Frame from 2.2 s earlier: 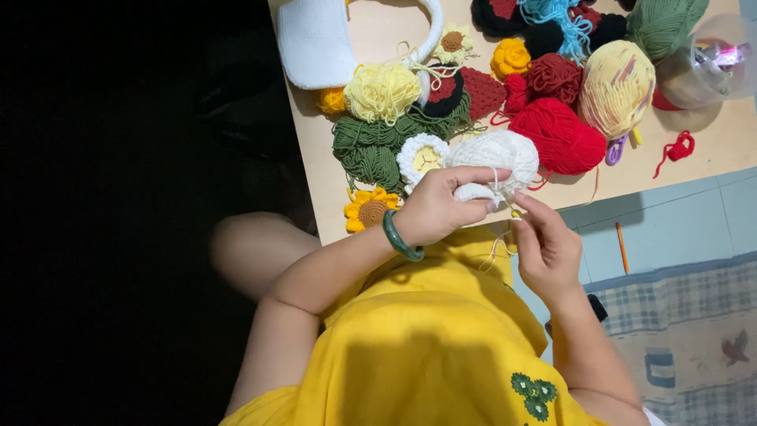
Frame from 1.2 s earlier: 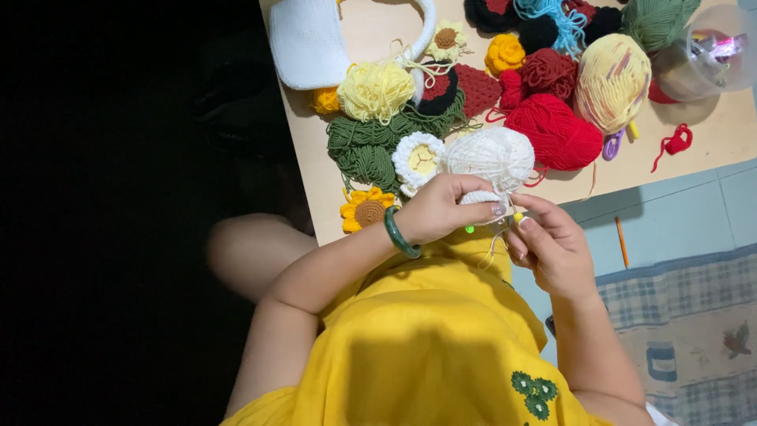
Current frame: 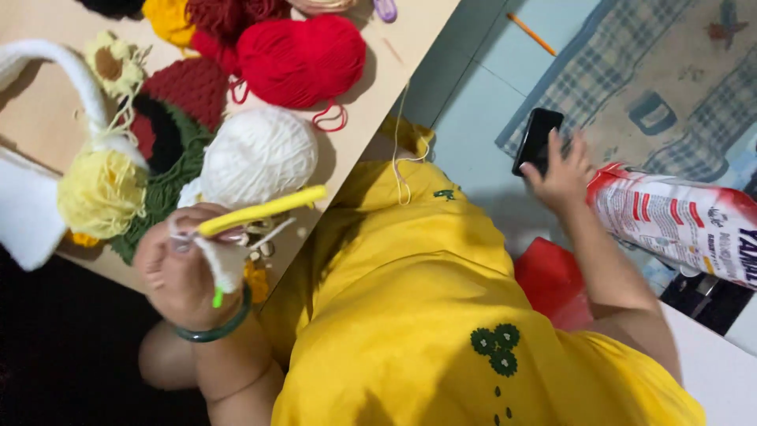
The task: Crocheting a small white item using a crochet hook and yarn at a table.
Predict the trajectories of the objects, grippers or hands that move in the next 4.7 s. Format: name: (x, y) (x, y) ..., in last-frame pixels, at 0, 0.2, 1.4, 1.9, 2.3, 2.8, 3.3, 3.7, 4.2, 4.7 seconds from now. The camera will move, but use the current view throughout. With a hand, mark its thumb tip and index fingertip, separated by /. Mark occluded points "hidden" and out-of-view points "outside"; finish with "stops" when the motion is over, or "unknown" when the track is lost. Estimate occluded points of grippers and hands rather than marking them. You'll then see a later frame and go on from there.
small white crochet piece: (222, 260) (233, 230) (273, 197) (261, 191) (239, 178) (209, 174) (216, 175) (216, 175) (217, 173) (212, 170)
yellow-handled crochet hook: (258, 211) (259, 179) (312, 169) (296, 165) (258, 143) (208, 125) (219, 129) (225, 129) (228, 125) (218, 118)
left hand: (197, 240)/(206, 229) (204, 210)/(213, 202) (254, 166)/(269, 169) (245, 159)/(260, 165) (221, 148)/(234, 144) (181, 144)/(209, 152) (189, 141)/(216, 154) (192, 144)/(220, 154) (195, 143)/(221, 151) (187, 140)/(214, 147)
right hand: (523, 162)/(554, 129) (519, 188)/(540, 164) (566, 216)/(550, 235) (539, 244)/(547, 250) (553, 247)/(543, 254) (536, 258)/(544, 254) (534, 241)/(548, 255) (530, 240)/(547, 256) (530, 241)/(548, 255) (583, 256)/(549, 255)

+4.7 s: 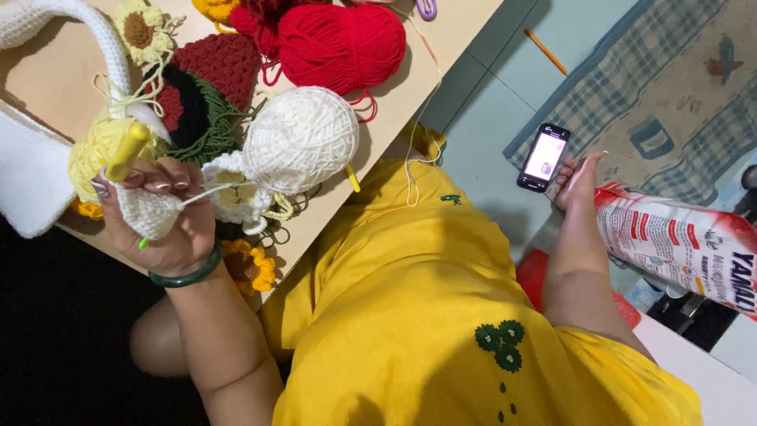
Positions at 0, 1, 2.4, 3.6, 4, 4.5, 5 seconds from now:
small white crochet piece: (148, 212) (161, 212) (168, 208) (157, 201) stops
yellow-handled crochet hook: (127, 153) (144, 157) (158, 148) (135, 138) stops
left hand: (103, 190)/(138, 187) (118, 189)/(150, 188) (129, 185)/(160, 183) (124, 182)/(147, 177) stops
right hand: (606, 150)/(567, 160) (543, 164)/(558, 145) (530, 170)/(556, 141) (541, 162)/(549, 145) (540, 167)/(553, 145) (540, 165)/(554, 142) (576, 162)/(578, 163)

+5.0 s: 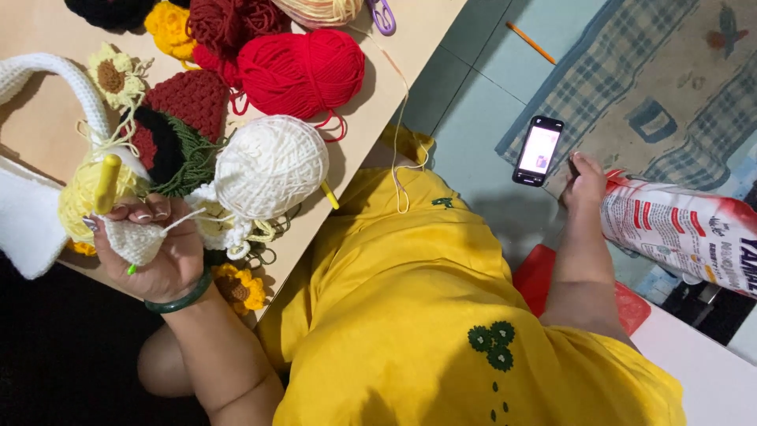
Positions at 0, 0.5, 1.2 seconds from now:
right hand: (574, 153)/(576, 154) (566, 152)/(568, 149) (536, 169)/(550, 140)

